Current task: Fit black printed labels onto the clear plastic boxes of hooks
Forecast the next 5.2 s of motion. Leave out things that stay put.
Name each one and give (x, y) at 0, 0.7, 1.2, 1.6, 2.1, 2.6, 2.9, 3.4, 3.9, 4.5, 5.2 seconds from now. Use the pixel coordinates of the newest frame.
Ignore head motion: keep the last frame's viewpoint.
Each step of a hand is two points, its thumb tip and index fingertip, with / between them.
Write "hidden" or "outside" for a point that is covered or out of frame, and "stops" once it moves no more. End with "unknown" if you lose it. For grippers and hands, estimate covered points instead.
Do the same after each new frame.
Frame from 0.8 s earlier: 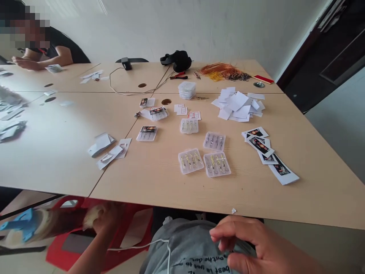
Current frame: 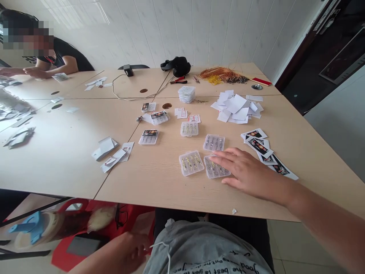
clear plastic box of gold hooks: (216, 167) (216, 167) (216, 167) (215, 164) (223, 151) (209, 157) (206, 161) (204, 158) (206, 161) (207, 165) (207, 167)
black printed label: (258, 146) (258, 146) (258, 146) (254, 142) (256, 128) (219, 146) (227, 150) (223, 153) (227, 157) (229, 162) (232, 164)
white label backing sheet: (263, 152) (263, 152) (263, 152) (248, 140) (255, 122) (221, 140) (229, 147) (228, 152) (228, 153) (228, 155) (227, 152)
left hand: (139, 249)/(143, 253) (212, 131)/(211, 125) (220, 168)/(212, 147) (208, 171)/(214, 155) (215, 164)/(221, 139) (218, 139)/(213, 149) (217, 146)/(210, 153) (215, 138)/(211, 150) (219, 141)/(213, 153) (219, 143)/(216, 157) (225, 146)/(218, 160)
right hand: (224, 174)/(208, 159) (217, 180)/(203, 159) (250, 148)/(249, 138) (253, 147)/(250, 142) (262, 130)/(258, 136) (224, 149)/(224, 157) (217, 153)/(216, 148) (221, 157)/(214, 142) (223, 155)/(215, 140) (227, 154)/(225, 150) (234, 151)/(231, 154)

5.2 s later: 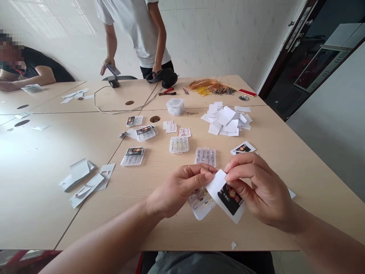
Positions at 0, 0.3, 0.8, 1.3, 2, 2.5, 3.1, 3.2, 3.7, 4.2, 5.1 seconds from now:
clear plastic box of gold hooks: (201, 202) (200, 195) (200, 192) (198, 188) (205, 170) (205, 164) (209, 153) (211, 156) (208, 146) (201, 124) (207, 133)
black printed label: (230, 196) (230, 193) (230, 190) (225, 183) (251, 165) (242, 163) (231, 170) (229, 171) (217, 157) (219, 125) (224, 144)
white label backing sheet: (225, 196) (225, 187) (225, 189) (217, 178) (247, 155) (240, 154) (234, 180) (233, 181) (218, 167) (222, 137) (229, 161)
left hand: (220, 173)/(213, 188) (218, 170)/(214, 179) (215, 165)/(212, 175) (211, 159)/(209, 169) (208, 175)/(196, 163) (207, 168)/(203, 159) (224, 164)/(219, 152) (226, 168)/(219, 159) (212, 149)/(211, 155) (212, 122)/(208, 127) (215, 141)/(213, 122)
right hand: (231, 178)/(228, 183) (237, 178)/(237, 181) (227, 179)/(233, 148) (220, 170)/(216, 163) (253, 152)/(256, 151) (249, 153)/(247, 154) (226, 155)/(223, 158) (227, 159)/(223, 159) (227, 159)/(222, 154) (221, 122)/(218, 128) (234, 146)/(218, 135)

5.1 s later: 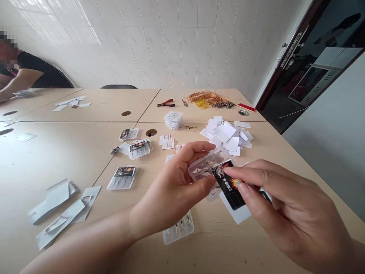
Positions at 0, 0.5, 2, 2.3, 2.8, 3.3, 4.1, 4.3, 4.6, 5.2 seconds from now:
clear plastic box of gold hooks: (210, 169) (211, 172) (210, 178) (210, 178) (209, 179) (210, 179) (205, 178) (199, 176) (198, 174) (220, 200)
black printed label: (230, 185) (232, 189) (234, 197) (234, 197) (235, 197) (235, 196) (229, 190) (221, 177) (216, 170) (221, 188)
white label backing sheet: (238, 211) (237, 218) (243, 228) (243, 228) (243, 228) (243, 228) (239, 222) (232, 202) (227, 189) (243, 193)
left hand: (218, 177)/(217, 152) (220, 175)/(223, 149) (221, 173)/(231, 155) (221, 175)/(230, 156) (222, 176)/(232, 156) (222, 177)/(233, 157) (216, 166)/(225, 152) (211, 156)/(215, 144) (207, 154)/(210, 142) (230, 189)/(226, 173)
right hand: (242, 186)/(223, 174) (245, 190)/(220, 175) (245, 193)/(224, 175) (245, 193)/(224, 173) (245, 193)/(225, 171) (244, 193)/(223, 173) (241, 198)/(225, 168) (251, 185)/(232, 169) (231, 180)/(229, 171) (241, 184)/(244, 179)

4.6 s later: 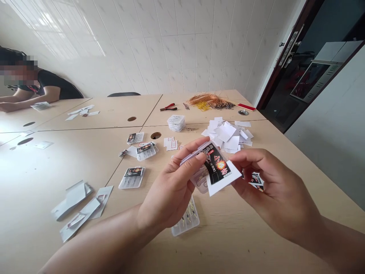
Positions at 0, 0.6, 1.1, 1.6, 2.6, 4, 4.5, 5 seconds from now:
clear plastic box of gold hooks: (200, 167) (220, 190) (217, 187) (218, 191) (211, 186) (209, 183) (208, 181) (206, 179)
black printed label: (215, 164) (221, 181) (219, 181) (219, 185) (208, 179) (209, 174) (207, 172) (205, 168)
white label backing sheet: (225, 180) (242, 184) (241, 188) (241, 191) (248, 187) (247, 180) (246, 178) (244, 177)
left hand: (207, 150)/(209, 140) (229, 180)/(225, 167) (234, 178)/(234, 170) (234, 181)/(233, 176) (230, 178)/(229, 170) (225, 166)/(220, 162) (223, 164)/(216, 160) (221, 161)/(214, 157)
right hand: (229, 172)/(226, 164) (239, 176)/(242, 172) (241, 182)/(246, 175) (242, 184)/(249, 176) (257, 184)/(264, 178) (256, 172)/(266, 170) (258, 171)/(268, 171) (257, 170)/(264, 168)

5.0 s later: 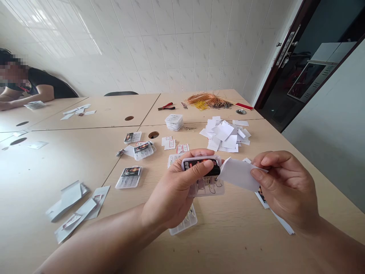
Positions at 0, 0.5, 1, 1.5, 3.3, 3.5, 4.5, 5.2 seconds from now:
clear plastic box of gold hooks: (203, 177) (212, 183) (206, 177) (211, 180) (138, 147) (137, 145) (141, 144) (132, 171)
black printed label: (202, 167) (211, 178) (205, 167) (210, 169) (137, 145) (135, 143) (139, 143) (133, 171)
white label backing sheet: (241, 174) (238, 189) (241, 189) (233, 171) stops
clear hook box with black label: (144, 151) (144, 151) (144, 151) (144, 151) (144, 151) (144, 151) (142, 152) (132, 181)
clear hook box with black label: (129, 177) (129, 177) (129, 177) (129, 177) (129, 177) (129, 177) (129, 177) (131, 188)
left hand: (218, 159)/(211, 155) (228, 175)/(226, 171) (216, 160)/(215, 156) (217, 185)/(217, 159) (146, 158)/(141, 142) (147, 154)/(140, 143) (148, 149)/(144, 138) (129, 190)/(145, 160)
right hand: (254, 167)/(261, 166) (241, 185)/(237, 182) (250, 188)/(249, 193) (234, 176)/(232, 155) (222, 185)/(223, 153) (222, 185)/(223, 152) (222, 182)/(220, 153) (223, 183)/(219, 153)

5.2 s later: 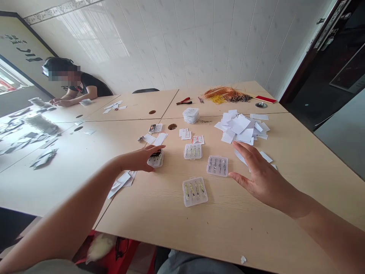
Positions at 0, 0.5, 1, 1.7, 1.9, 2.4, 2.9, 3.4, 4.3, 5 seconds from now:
clear plastic box of gold hooks: (155, 154) (149, 121) (157, 123) (153, 122) stops
black printed label: (156, 153) (149, 120) (150, 120) stops
clear hook box with black label: (156, 158) (150, 125) (158, 126) (153, 125) stops
clear hook box with black label: (156, 162) (151, 129) (159, 129) (154, 128) stops
white backing paper slip: (160, 139) (160, 139) (160, 139) (167, 139) (173, 154) (167, 163) stops
white backing paper slip: (149, 139) (149, 139) (149, 139) (158, 138) (173, 143) (173, 147) (181, 147) (225, 172) (229, 166) (228, 168)
crumpled black label scrap: (141, 139) (141, 139) (145, 138) (150, 138) (170, 138) (169, 140) (172, 142) (205, 167) (168, 164) (173, 174)
left hand: (152, 169)/(164, 147) (154, 128)/(152, 117) (162, 128)/(161, 119) (171, 149)/(171, 144) (174, 152)/(172, 153) (172, 139)/(171, 138) (171, 139)/(171, 137) (206, 167)/(202, 162) (167, 166)/(171, 157) (171, 174)/(173, 173)
right hand: (232, 169)/(230, 141) (232, 170)/(229, 142) (231, 171)/(228, 143) (232, 172)/(227, 146) (232, 172)/(226, 147) (232, 172)/(225, 148) (229, 176)/(223, 152) (226, 172)/(233, 183) (231, 170)/(231, 171) (229, 170)/(229, 172)

